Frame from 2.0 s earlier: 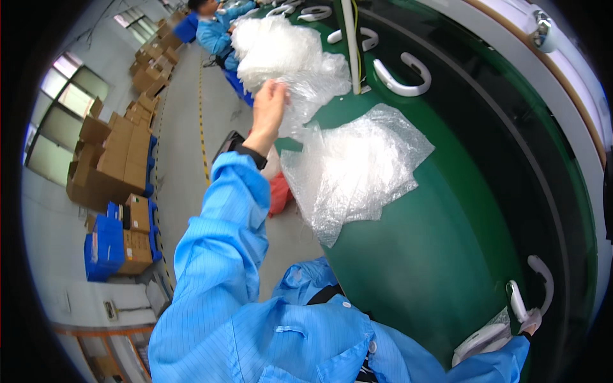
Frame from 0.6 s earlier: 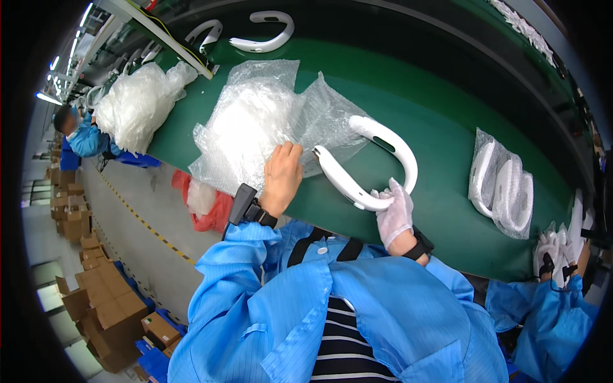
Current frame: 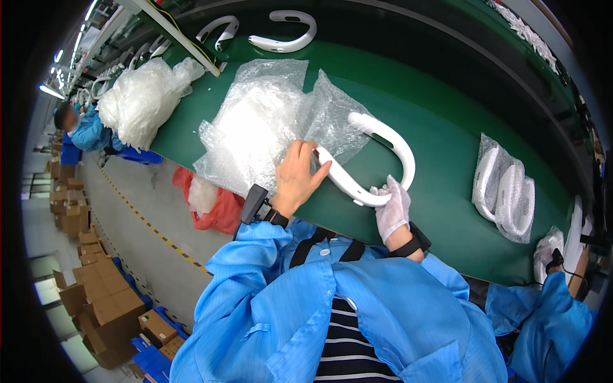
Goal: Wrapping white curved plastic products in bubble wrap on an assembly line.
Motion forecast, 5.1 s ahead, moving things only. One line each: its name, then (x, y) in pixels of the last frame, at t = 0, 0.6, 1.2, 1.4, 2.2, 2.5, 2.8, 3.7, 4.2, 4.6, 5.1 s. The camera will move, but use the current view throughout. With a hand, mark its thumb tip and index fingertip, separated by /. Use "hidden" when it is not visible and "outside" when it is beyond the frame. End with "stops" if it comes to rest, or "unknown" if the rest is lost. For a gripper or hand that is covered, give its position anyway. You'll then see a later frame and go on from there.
white U-shaped neck fan: (406, 184) (410, 188) (433, 177) (477, 207) (533, 249) (533, 223) hidden hidden (520, 229) stops
clear bubble wrap bag: (330, 120) (326, 125) (380, 135) (477, 150) (534, 241) (531, 218) hidden hidden (520, 225) stops
white U-shaped neck fan: (311, 29) (311, 29) (311, 29) (311, 29) (311, 29) (311, 29) (311, 29) (380, 41) (388, 61) (389, 120) (411, 125)
stack of bubble wrap bags: (253, 127) (253, 127) (253, 127) (253, 127) (253, 127) (253, 127) (252, 128) (260, 122) (275, 106) (263, 122) (255, 122)
left hand: (325, 162)/(315, 147) (310, 156)/(309, 145) (381, 183)/(385, 175) (413, 186)/(438, 174) (334, 177)/(337, 165) (270, 184)/(255, 171) (261, 188)/(256, 175) (232, 121)/(213, 118) (204, 86)/(207, 89) (232, 134)/(219, 131) (261, 163)/(266, 154)
right hand: (391, 177)/(389, 182) (399, 177)/(400, 182) (398, 172)/(401, 177) (428, 191)/(434, 190) (536, 239)/(540, 235) (536, 227)/(537, 222) (429, 71)/(428, 79) (413, 57)/(413, 61) (435, 96)/(437, 104) (432, 144)/(432, 147) (436, 155)/(435, 151)

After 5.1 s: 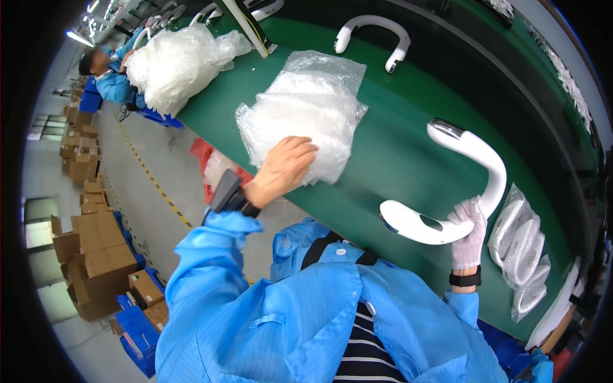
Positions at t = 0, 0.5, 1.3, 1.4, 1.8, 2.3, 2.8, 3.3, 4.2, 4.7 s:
white U-shaped neck fan: (488, 203) (437, 214) (403, 223) (400, 221) (383, 213) (433, 213) (514, 258) (515, 235) stops
clear bubble wrap bag: (302, 129) (294, 133) (294, 140) (293, 142) (292, 151) (414, 184) (523, 236) (517, 228) stops
white U-shaped neck fan: (379, 20) (379, 20) (379, 20) (379, 20) (379, 20) (379, 20) (379, 20) (379, 20) (507, 114) (421, 215)
clear bubble wrap bag: hidden hidden hidden hidden hidden hidden hidden (299, 120) (273, 126) (289, 129)
left hand: (301, 164)/(308, 157) (316, 175)/(313, 168) (312, 162)/(311, 160) (310, 167)/(309, 163) (317, 173)/(322, 164) (423, 231)/(449, 220) (421, 231)/(431, 223) (310, 168)/(303, 150) (290, 148)/(283, 150) (304, 140)/(300, 141)
right hand: (473, 199)/(473, 194) (430, 210)/(434, 206) (393, 219)/(400, 221) (390, 218)/(397, 220) (364, 209)/(371, 209) (417, 214)/(419, 210) (514, 263)/(511, 254) (492, 158)/(493, 155) (516, 115)/(515, 124) (432, 196)/(437, 184)

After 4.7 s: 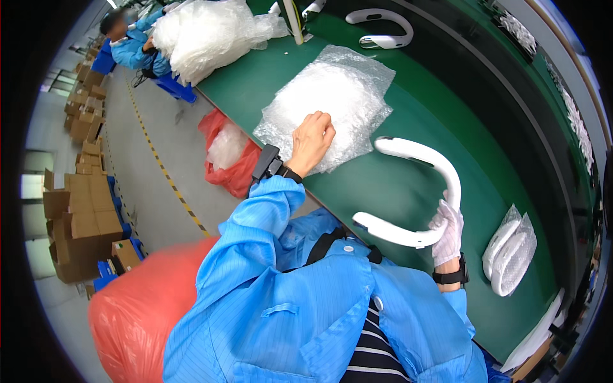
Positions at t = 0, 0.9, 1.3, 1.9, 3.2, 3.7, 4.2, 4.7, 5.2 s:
white U-shaped neck fan: (452, 203) (420, 177) (415, 184) (410, 168) (438, 179) (483, 266) (490, 265) (499, 265) (511, 265)
clear bubble wrap bag: (316, 115) (312, 122) (314, 121) (314, 125) (397, 149) (491, 251) (496, 253) (503, 256) (514, 260)
white U-shaped neck fan: (407, 25) (407, 25) (407, 25) (407, 25) (407, 25) (407, 25) (407, 25) (498, 109) (471, 183)
clear bubble wrap bag: hidden hidden hidden hidden hidden (320, 127) (320, 127) (333, 118) (328, 131)
left hand: (329, 128)/(325, 128) (330, 134)/(328, 128) (321, 129)/(320, 122) (304, 151)/(308, 141) (425, 189)/(435, 183) (432, 232)/(443, 223) (331, 167)/(330, 153) (356, 138)/(350, 137) (355, 146)/(355, 146)
right hand: (441, 202)/(446, 193) (405, 171)/(413, 167) (397, 187)/(411, 172) (399, 158)/(405, 157) (414, 189)/(424, 187) (474, 260)/(481, 260) (496, 126)/(498, 119) (498, 125)/(489, 120) (452, 193)/(454, 192)

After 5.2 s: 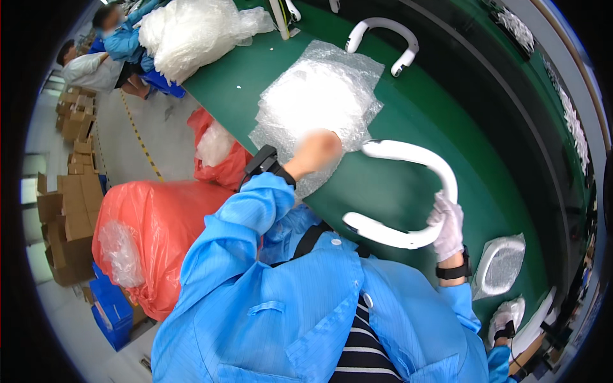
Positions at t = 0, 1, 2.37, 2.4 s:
white U-shaped neck fan: (450, 199) (405, 191) (451, 207) (451, 207)
clear bubble wrap bag: (311, 129) (353, 161) (449, 199) (449, 199)
white U-shaped neck fan: (391, 24) (391, 24) (440, 54) (439, 55)
left hand: (338, 146)/(338, 146) (384, 191)/(400, 176) (298, 128)/(296, 105) (295, 129)/(294, 108)
right hand: (438, 196)/(440, 194) (389, 194)/(394, 194) (458, 86)/(466, 77) (458, 85)/(464, 77)

